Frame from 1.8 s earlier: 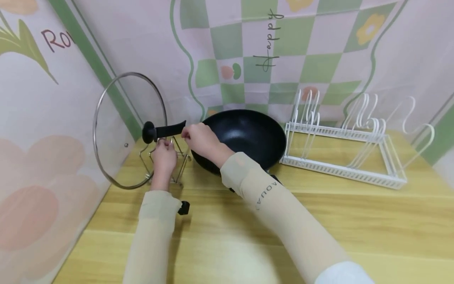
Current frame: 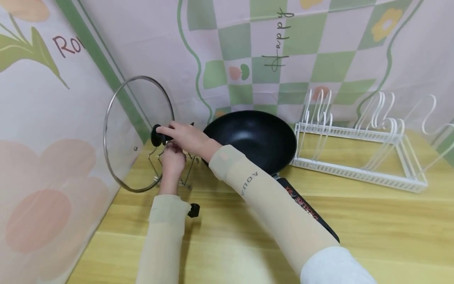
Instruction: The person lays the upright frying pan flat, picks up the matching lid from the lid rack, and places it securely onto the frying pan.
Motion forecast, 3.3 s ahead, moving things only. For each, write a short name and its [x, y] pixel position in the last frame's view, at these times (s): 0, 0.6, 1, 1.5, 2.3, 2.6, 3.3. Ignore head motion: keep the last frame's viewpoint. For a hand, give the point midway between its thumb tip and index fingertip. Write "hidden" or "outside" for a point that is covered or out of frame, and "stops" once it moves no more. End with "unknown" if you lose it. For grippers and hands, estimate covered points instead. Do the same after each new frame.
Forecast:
glass pan lid with black handle: [140, 134] [140, 133] [137, 134] [136, 125] [133, 109] [133, 99] [156, 76]
right hand: [175, 135] [176, 136] [174, 135] [173, 129] [173, 117] [174, 112] [193, 97]

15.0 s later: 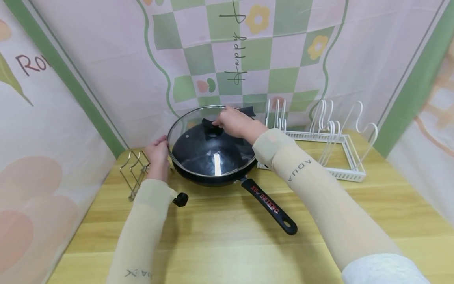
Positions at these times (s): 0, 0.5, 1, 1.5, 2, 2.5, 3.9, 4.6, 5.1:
glass pan lid with black handle: [213, 141] [214, 143] [214, 145] [214, 147] [214, 149] stops
left hand: [176, 139] [178, 142] [179, 143] [179, 145] [180, 146] [180, 147] stops
right hand: [226, 125] [226, 127] [226, 129] [226, 131] [226, 132] [227, 134] stops

